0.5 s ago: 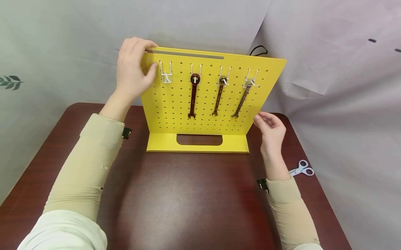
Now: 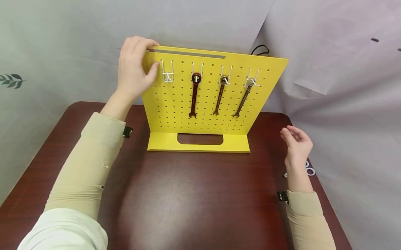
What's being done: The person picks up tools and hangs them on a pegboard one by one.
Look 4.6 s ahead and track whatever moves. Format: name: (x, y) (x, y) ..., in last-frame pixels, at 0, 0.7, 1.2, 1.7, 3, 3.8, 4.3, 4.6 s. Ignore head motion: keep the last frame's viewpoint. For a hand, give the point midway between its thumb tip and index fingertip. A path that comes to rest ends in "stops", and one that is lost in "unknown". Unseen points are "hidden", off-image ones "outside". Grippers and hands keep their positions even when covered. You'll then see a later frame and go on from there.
light blue scissors: (304, 169) (304, 169) (304, 169) (304, 169) (299, 171) (296, 171) stops
right hand: (285, 127) (310, 144) (318, 155) (313, 164) (309, 170) (306, 173) (305, 174) (303, 174)

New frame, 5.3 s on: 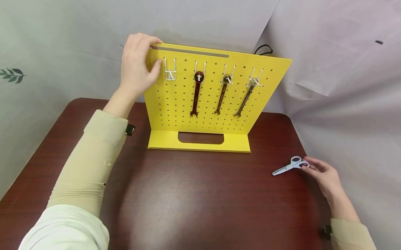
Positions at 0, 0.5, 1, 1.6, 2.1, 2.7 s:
light blue scissors: (291, 166) (289, 164) (283, 156) (274, 142) (255, 131) (227, 124)
right hand: (304, 164) (300, 159) (294, 149) (285, 131) (263, 119) (233, 110)

